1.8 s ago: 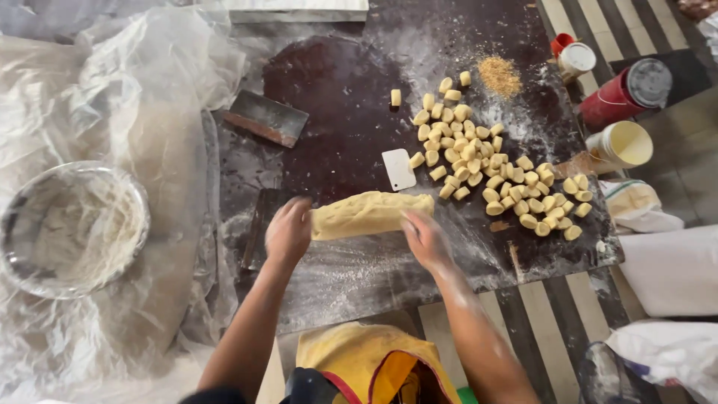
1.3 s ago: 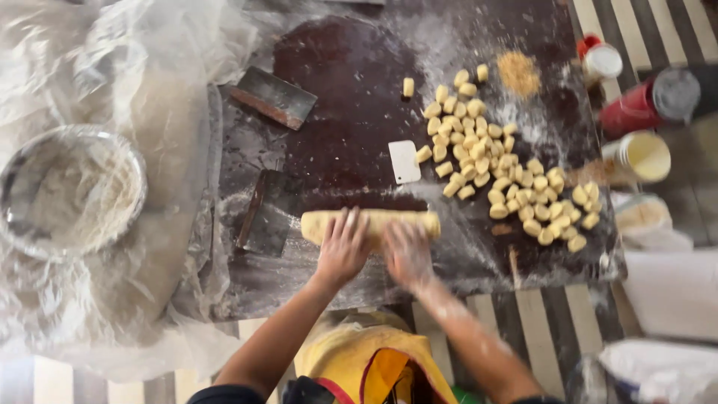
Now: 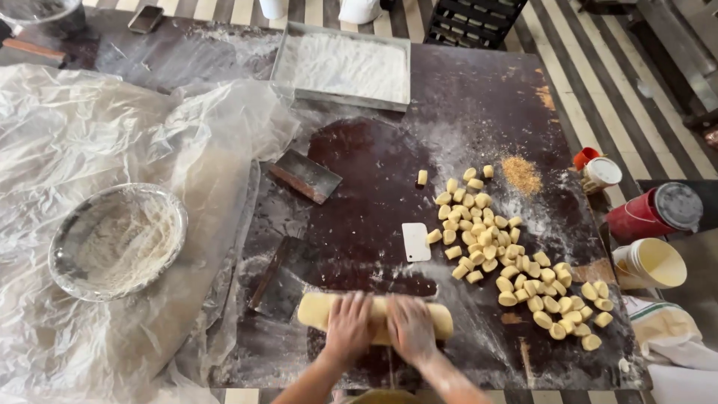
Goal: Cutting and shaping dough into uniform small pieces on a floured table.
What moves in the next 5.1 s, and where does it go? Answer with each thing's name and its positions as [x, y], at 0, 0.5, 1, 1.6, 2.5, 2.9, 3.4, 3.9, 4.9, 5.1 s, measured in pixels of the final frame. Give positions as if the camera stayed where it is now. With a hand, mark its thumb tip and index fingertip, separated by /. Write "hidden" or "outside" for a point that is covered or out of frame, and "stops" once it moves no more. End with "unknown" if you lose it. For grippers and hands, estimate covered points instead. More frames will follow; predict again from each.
long yellow dough log: [376, 318] [372, 306] [376, 339] [372, 280] [373, 293] [370, 354] [367, 284] [383, 343] [374, 334] [374, 334]
dark metal dough scraper with wooden handle: [280, 276] [280, 276] [280, 276] [280, 276] [280, 276] [280, 276] [280, 276] [280, 276] [293, 191] [314, 161]
steel dough scraper with reddish handle: [305, 176] [305, 176] [305, 176] [305, 176] [305, 176] [305, 176] [305, 176] [305, 176] [303, 161] [324, 139]
left hand: [378, 318]/[368, 294] [366, 305]/[359, 279] [359, 388]/[360, 360] [362, 262]/[345, 235] [389, 267]/[365, 244] [355, 403]/[343, 371] [337, 248]/[312, 226] [280, 310]/[267, 294] [284, 191]/[275, 193] [304, 164]/[297, 164]
right hand: [388, 316]/[389, 296] [370, 315]/[379, 281] [383, 391]/[382, 367] [378, 268]/[389, 243] [405, 271]/[412, 242] [411, 402]/[403, 384] [374, 263]/[386, 230] [384, 379]/[382, 357] [439, 375]/[448, 359] [435, 369]/[444, 355]

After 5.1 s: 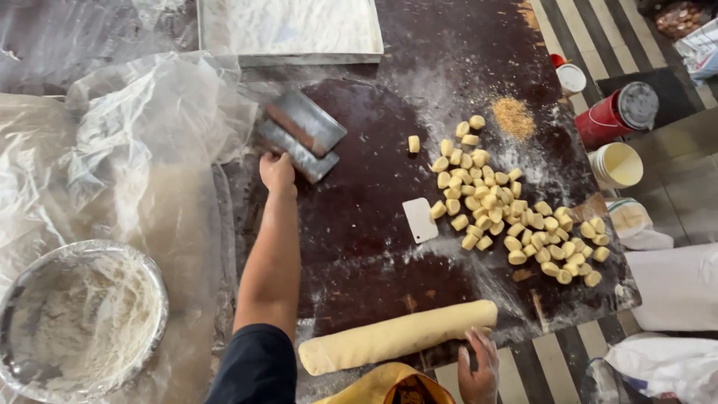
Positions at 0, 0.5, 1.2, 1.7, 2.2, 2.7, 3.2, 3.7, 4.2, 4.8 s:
long yellow dough log: [398, 336] [395, 345] [382, 359] [381, 309] [396, 350] [391, 319] [396, 325] [395, 337] [382, 290] [375, 343]
left hand: [284, 153]/[273, 153] [400, 377]/[386, 337] [393, 396]/[384, 372] [406, 284]/[374, 266] [404, 395]/[391, 363] [383, 334]/[358, 303] [349, 346]/[325, 313] [332, 391]/[317, 358] [304, 275]/[276, 259] [340, 389]/[331, 358]
right hand: [463, 351]/[469, 336] [419, 376]/[414, 348] [452, 389]/[449, 370] [436, 286]/[445, 281] [424, 392]/[416, 381] [406, 341]/[393, 303] [371, 352]/[369, 312] [390, 386]/[384, 337] [389, 274]/[401, 236] [403, 391]/[402, 357]

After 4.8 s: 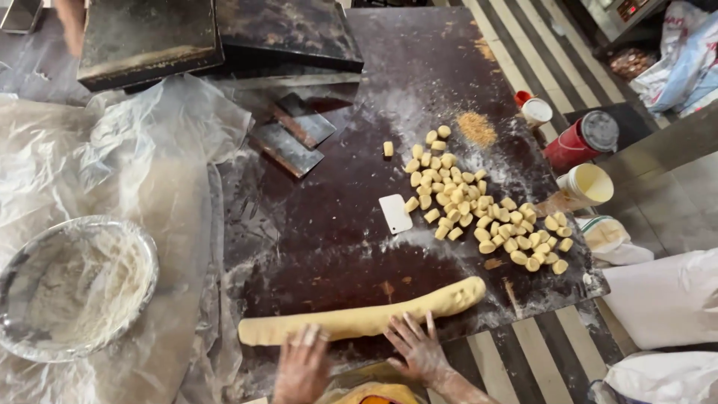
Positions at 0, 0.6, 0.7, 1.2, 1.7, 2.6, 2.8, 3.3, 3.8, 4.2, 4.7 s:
long yellow dough log: [365, 321] [357, 259] [359, 283] [361, 332] [364, 336] [362, 310] [424, 306] [438, 312] [438, 312] [459, 307] [422, 306]
short thick dough log: hidden hidden hidden hidden hidden hidden [304, 338] [306, 343] [313, 220] [294, 173] [294, 173]
dark metal dough scraper with wooden handle: [286, 149] [286, 149] [286, 149] [286, 149] [286, 156] [374, 286] [356, 311] outside [274, 248] [273, 248] [245, 252]
left hand: [328, 355]/[320, 325] [343, 259]/[329, 235] [345, 304]/[331, 274] [312, 216]/[300, 208] [289, 170]/[253, 167] [371, 311]/[364, 304] [358, 332]/[343, 325] outside/[277, 399] [290, 261]/[271, 248] [281, 259]/[259, 253] [392, 321]/[398, 279]
right hand: [387, 357]/[385, 324] [381, 267]/[385, 232] [394, 312]/[389, 272] [402, 347]/[397, 306] [402, 344]/[401, 304] [385, 332]/[378, 295] [390, 328]/[385, 292] [346, 370]/[328, 332] [338, 225]/[337, 203] [443, 306]/[452, 272] [451, 315]/[446, 274]

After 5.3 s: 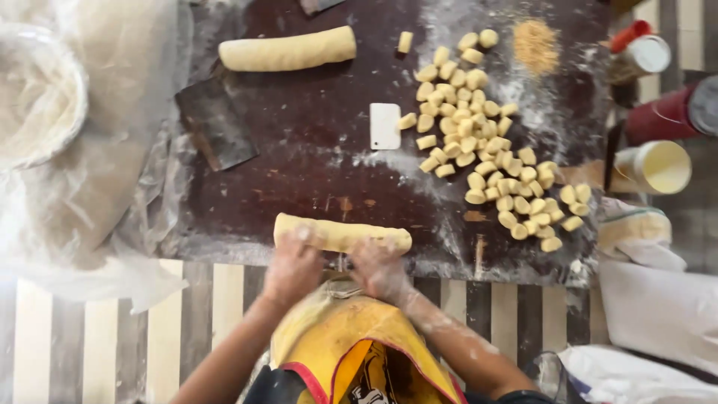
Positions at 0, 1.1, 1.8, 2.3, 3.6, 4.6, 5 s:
long yellow dough log: [342, 236] [362, 218] [364, 235] [353, 175] [345, 242] [337, 225] [335, 219]
left hand: [321, 259]/[319, 232] [326, 221]/[305, 188] [317, 269]/[309, 240] [344, 141]/[319, 106] [353, 273]/[345, 242] [273, 213]/[251, 184] [269, 246]/[257, 212]
right hand: [354, 269]/[353, 245] [347, 234]/[357, 201] [373, 284]/[374, 254] [389, 152]/[413, 117] [372, 269]/[364, 246] [300, 227]/[311, 193] [309, 251]/[308, 216]

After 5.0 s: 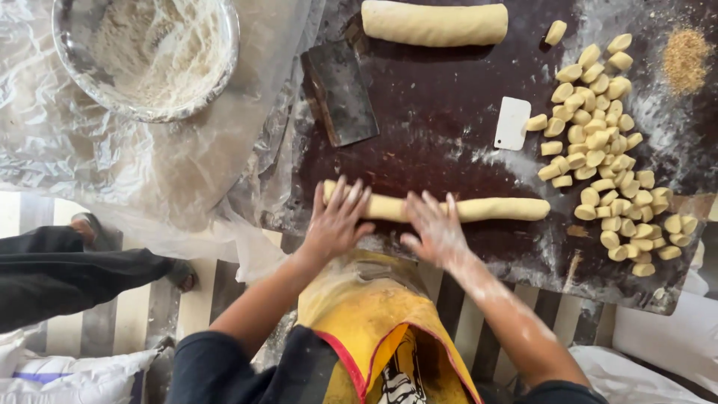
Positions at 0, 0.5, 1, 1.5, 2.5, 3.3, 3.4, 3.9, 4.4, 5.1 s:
long yellow dough log: [435, 210] [439, 187] [447, 226] [434, 221] [417, 222] [406, 224] [406, 219] [422, 205] [450, 187] [459, 179]
dark metal dough scraper with wooden handle: [339, 92] [339, 92] [339, 92] [351, 30] [348, 39] stops
left hand: [374, 226]/[366, 190] [386, 129]/[359, 92] [354, 185]/[348, 161] [374, 110]/[359, 80] [391, 249]/[385, 215] [440, 265]/[435, 230] [477, 263]/[475, 229] [490, 257]/[489, 219] [534, 174]/[523, 135] [517, 166]/[510, 131]
right hand: [402, 237]/[405, 201] [416, 161]/[439, 127] [430, 257]/[445, 222] [448, 253]/[466, 231] [465, 280]/[469, 249] [476, 287]/[486, 257] [474, 263]/[490, 232] [494, 274]/[515, 238] [533, 204]/[568, 178] [519, 193]/[552, 167]

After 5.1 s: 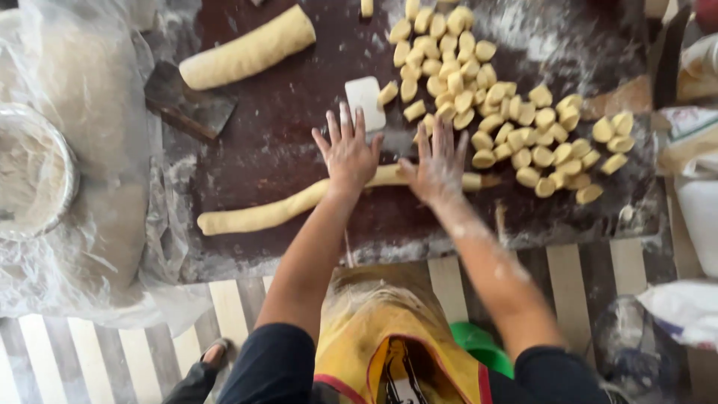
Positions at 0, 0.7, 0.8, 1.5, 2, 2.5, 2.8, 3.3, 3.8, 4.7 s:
long yellow dough log: [339, 183] [332, 212] [325, 185] [331, 221] [326, 224] [312, 194] [317, 233] [325, 176] [327, 233] [317, 211]
left hand: [384, 150]/[361, 121] [277, 190]/[255, 156] [260, 143]/[229, 110] [254, 212]/[227, 178] [240, 282]/[223, 252] [213, 166]/[181, 136] [240, 283]/[223, 255] [271, 164]/[244, 137] [339, 253]/[323, 224] [363, 192]/[339, 162]
right hand: [398, 173]/[418, 136] [300, 202]/[308, 171] [301, 168]/[319, 131] [267, 219]/[270, 183] [285, 290]/[276, 265] [252, 173]/[257, 133] [293, 287]/[288, 256] [339, 154]/[351, 113] [376, 242]/[365, 208] [396, 183]/[404, 141]

